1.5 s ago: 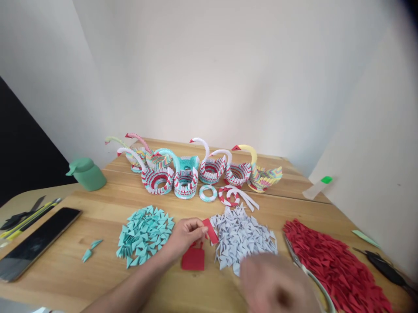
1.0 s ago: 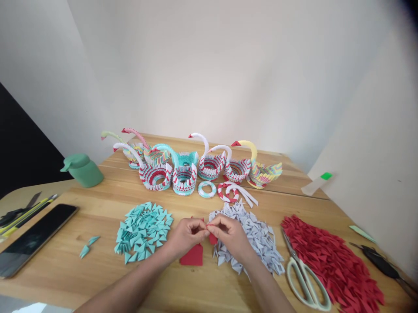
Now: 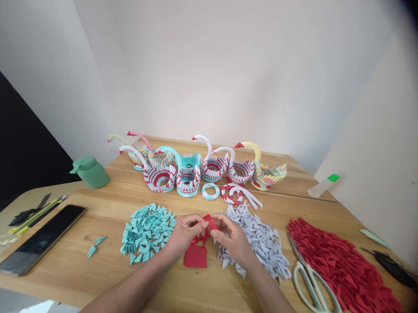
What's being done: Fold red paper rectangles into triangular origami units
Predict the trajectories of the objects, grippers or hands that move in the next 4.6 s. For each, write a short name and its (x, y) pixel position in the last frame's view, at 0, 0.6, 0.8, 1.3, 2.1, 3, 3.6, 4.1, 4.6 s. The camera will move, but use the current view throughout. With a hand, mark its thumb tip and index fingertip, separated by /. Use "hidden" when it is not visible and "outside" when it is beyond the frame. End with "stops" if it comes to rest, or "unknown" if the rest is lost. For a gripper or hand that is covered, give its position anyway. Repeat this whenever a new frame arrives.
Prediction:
small red folding paper: (210, 224) (210, 221) (210, 218) (209, 219) (211, 227) (213, 222) (211, 227) (215, 232) (213, 228)
left hand: (209, 222)/(206, 231) (206, 218)/(203, 228) (204, 216)/(202, 226) (209, 219)/(205, 230) (207, 230)/(205, 239) (212, 224)/(212, 230) (209, 231)/(211, 233) (212, 235)/(210, 241) (213, 231)/(211, 237)
right hand: (211, 229)/(209, 220) (212, 226)/(217, 237) (214, 223)/(218, 234) (212, 223)/(217, 236) (218, 225)/(215, 229) (219, 224)/(214, 215) (216, 225)/(212, 227) (219, 226)/(218, 232) (217, 225)/(217, 232)

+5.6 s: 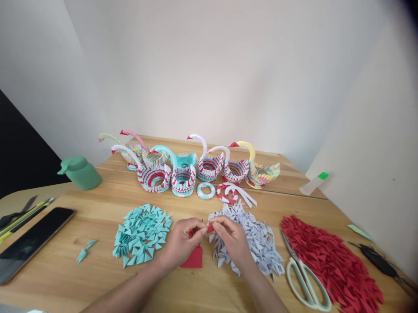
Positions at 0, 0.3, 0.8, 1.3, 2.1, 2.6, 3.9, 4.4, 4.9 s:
small red folding paper: (210, 228) (208, 228) (207, 229) (208, 223) (205, 221) (206, 220) (204, 223) (207, 224) (205, 230)
left hand: (206, 229)/(206, 237) (207, 228)/(206, 233) (207, 228)/(205, 232) (204, 224)/(204, 220) (203, 221)/(203, 212) (204, 220)/(204, 212) (206, 226)/(206, 234) (207, 227)/(202, 230) (206, 226)/(204, 233)
right hand: (214, 223)/(210, 229) (212, 225)/(210, 231) (213, 226)/(210, 229) (217, 224)/(210, 218) (215, 227)/(206, 216) (212, 229)/(203, 230) (211, 221)/(210, 220) (207, 226)/(205, 216) (210, 223)/(208, 218)

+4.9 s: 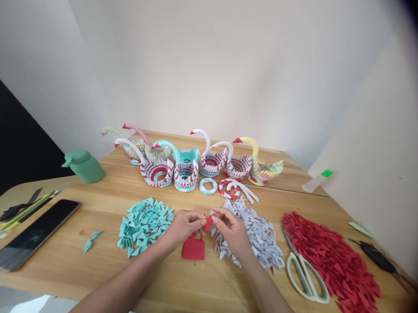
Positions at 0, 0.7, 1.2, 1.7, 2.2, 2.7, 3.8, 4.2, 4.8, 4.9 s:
small red folding paper: (208, 223) (204, 223) (205, 220) (208, 222) (208, 221) (207, 223) (206, 213) (210, 215) stops
left hand: (209, 220)/(207, 227) (205, 215)/(203, 223) (205, 213)/(202, 221) (209, 220)/(209, 223) (206, 220)/(208, 225) (207, 219)/(209, 225) (204, 210)/(202, 216) (209, 218)/(205, 224) (209, 219)/(206, 226) (210, 221)/(207, 229)
right hand: (213, 217)/(211, 212) (216, 221)/(205, 221) (216, 218)/(207, 212) (212, 217)/(210, 218) (212, 216)/(211, 222) (211, 218)/(208, 216) (212, 218)/(212, 218) (214, 216)/(215, 221) (215, 215)/(213, 216) (213, 217)/(211, 216)

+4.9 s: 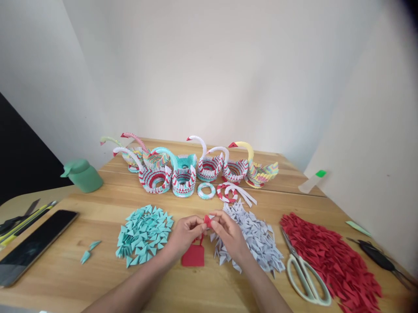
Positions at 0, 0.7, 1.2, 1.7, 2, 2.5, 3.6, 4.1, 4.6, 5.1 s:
right hand: (211, 222)/(209, 220) (212, 222)/(211, 225) (214, 220)/(208, 215) (214, 217)/(211, 231) (212, 221)/(209, 230) (208, 224)/(209, 231) (210, 225)/(210, 230) (210, 225)/(210, 223) (211, 224)/(206, 219) (210, 224)/(212, 232)

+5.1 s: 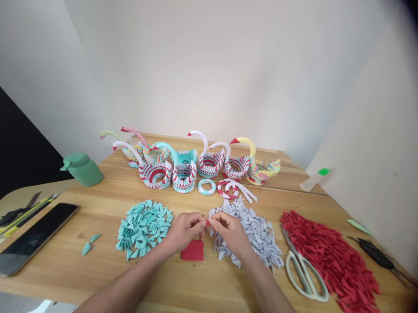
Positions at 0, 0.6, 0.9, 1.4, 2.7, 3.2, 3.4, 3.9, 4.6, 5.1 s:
left hand: (207, 223)/(204, 233) (210, 225)/(211, 231) (209, 224)/(207, 232) (209, 226)/(209, 229) (209, 223)/(204, 229) (210, 224)/(204, 231) (210, 224)/(204, 230) (206, 216)/(203, 224) (210, 222)/(206, 230) (207, 229)/(204, 235)

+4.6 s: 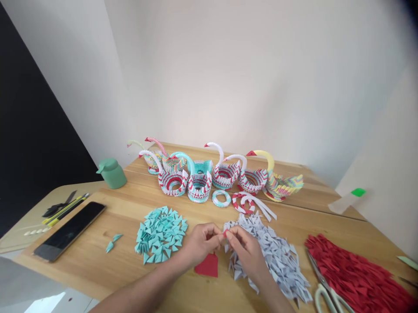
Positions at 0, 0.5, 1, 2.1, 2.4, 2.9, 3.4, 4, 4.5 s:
small red folding paper: (225, 234) (224, 238) (227, 237) (218, 241) (218, 240) (216, 240) (223, 232) hidden hidden
white and red origami swan: (172, 182) (172, 182) (172, 182) (174, 182) (174, 182) (173, 182) (171, 182) (138, 181) (132, 182)
left hand: (226, 235)/(221, 243) (223, 243)/(220, 248) (222, 239)/(221, 244) (170, 178)/(171, 175) (169, 178)/(172, 174) (169, 178)/(172, 175) (164, 178)/(165, 175) (133, 180)/(138, 177) (128, 181)/(134, 177)
right hand: (228, 231)/(229, 243) (226, 234)/(231, 247) (229, 230)/(232, 244) (220, 240)/(220, 250) (220, 241)/(220, 250) (218, 242)/(218, 249) (226, 232)/(225, 236) (173, 196)/(169, 189) (171, 192)/(167, 190)

